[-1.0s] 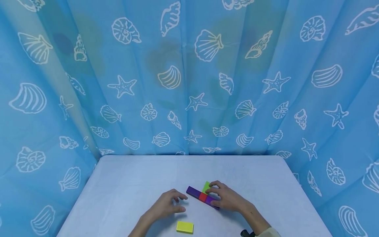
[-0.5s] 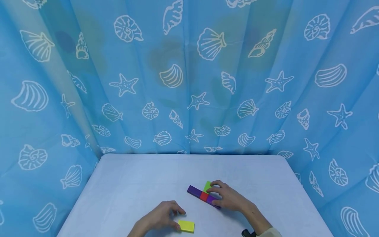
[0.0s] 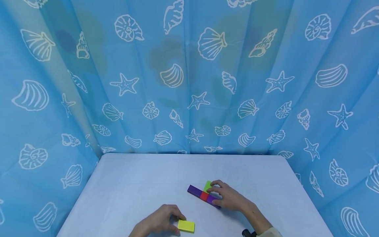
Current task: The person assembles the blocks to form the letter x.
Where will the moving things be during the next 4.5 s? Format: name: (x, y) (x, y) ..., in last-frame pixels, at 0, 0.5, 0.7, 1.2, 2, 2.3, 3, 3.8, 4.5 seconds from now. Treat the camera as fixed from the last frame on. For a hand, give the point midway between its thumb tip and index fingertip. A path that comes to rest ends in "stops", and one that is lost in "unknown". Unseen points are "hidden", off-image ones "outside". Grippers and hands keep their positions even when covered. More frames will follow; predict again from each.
yellow rectangular block: (186, 226) (186, 226) (186, 226) (187, 227) (190, 223) (190, 219) (195, 207) (197, 207) (198, 208)
left hand: (187, 222) (189, 222) (189, 222) (189, 222) (192, 218) (192, 215) (197, 206) stops

